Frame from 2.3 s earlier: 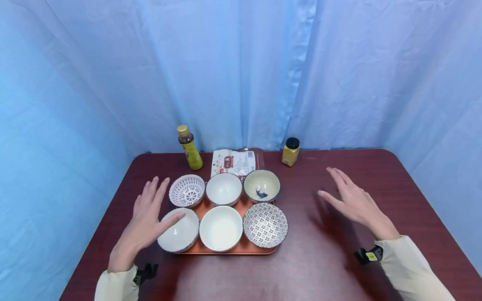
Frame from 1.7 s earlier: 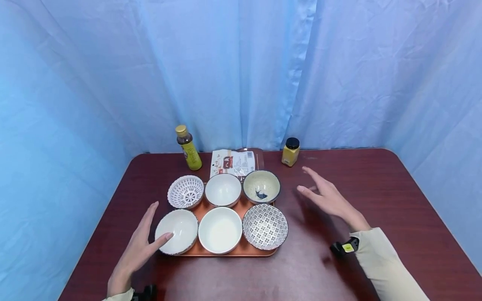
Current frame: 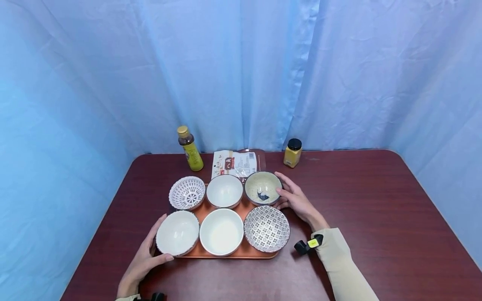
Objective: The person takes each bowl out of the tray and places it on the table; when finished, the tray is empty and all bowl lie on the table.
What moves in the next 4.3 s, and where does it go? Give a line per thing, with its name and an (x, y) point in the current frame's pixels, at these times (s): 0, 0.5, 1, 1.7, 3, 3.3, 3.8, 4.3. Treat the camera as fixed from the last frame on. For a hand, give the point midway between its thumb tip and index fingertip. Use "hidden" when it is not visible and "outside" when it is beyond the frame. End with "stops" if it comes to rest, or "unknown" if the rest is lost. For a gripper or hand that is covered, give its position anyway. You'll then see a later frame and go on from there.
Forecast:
beige bowl with blue whale motif: (264, 188) (263, 188) (267, 186) (287, 183) (302, 186) stops
right hand: (280, 179) (280, 180) (285, 178) (305, 177) (321, 179) (327, 182) (339, 185) (315, 196)

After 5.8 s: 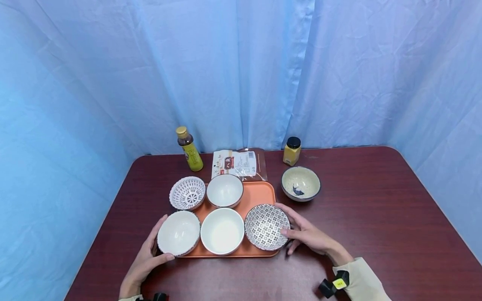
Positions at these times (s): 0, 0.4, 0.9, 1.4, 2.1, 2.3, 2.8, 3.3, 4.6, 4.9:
geometric patterned bowl: (267, 227) (267, 227) (272, 220) (295, 200) (329, 181) (338, 178) (345, 177) (344, 180) stops
right hand: (282, 216) (281, 216) (287, 210) (311, 192) (348, 178) (356, 176) (363, 176) (362, 180) stops

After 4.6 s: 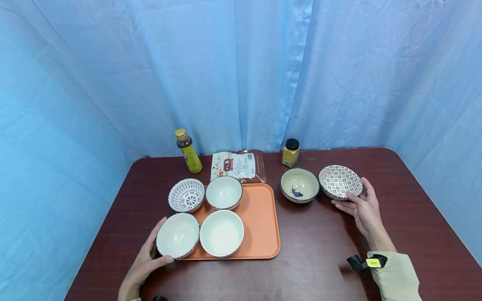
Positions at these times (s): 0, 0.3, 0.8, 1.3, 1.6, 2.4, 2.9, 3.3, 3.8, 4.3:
right hand: (358, 181) (359, 180) (374, 180) (377, 176) (357, 173) (283, 183) (259, 188) (248, 187) (238, 185) (239, 186)

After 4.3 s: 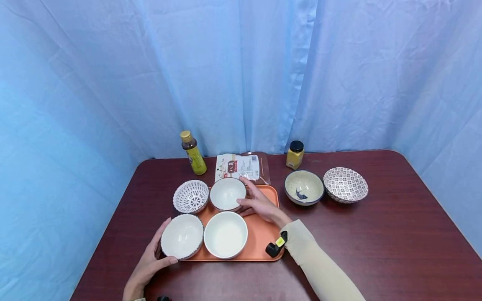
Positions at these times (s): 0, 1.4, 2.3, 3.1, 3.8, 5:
white bowl with thin dark rim: (228, 195) (249, 185) (272, 171) (308, 166) (339, 163) (392, 169)
right hand: (243, 187) (265, 180) (289, 169) (325, 164) (355, 162) (409, 171)

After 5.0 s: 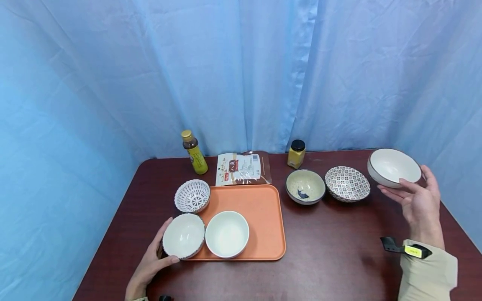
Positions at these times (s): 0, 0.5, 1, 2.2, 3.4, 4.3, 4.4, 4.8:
white bowl with thin dark rim: (394, 168) (394, 176) (390, 180) stops
right hand: (412, 171) (410, 179) (405, 183) (408, 184) (399, 164) (306, 179) (297, 184) (271, 201)

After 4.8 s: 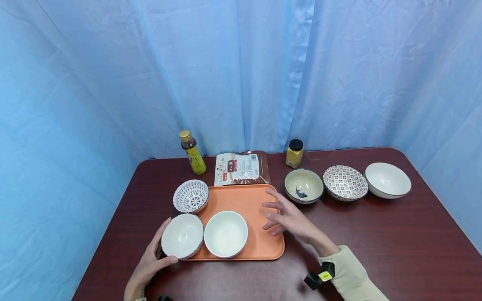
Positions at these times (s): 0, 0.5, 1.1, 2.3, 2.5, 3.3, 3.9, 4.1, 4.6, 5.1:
plain white bowl: (226, 234) (226, 234) (226, 234) (234, 229) (242, 223) (276, 223) (299, 226) (306, 226) (315, 225) (316, 225)
right hand: (269, 200) (250, 217) (240, 222) (249, 218) (257, 214) (291, 214) (314, 217) (322, 217) (331, 218) (331, 217)

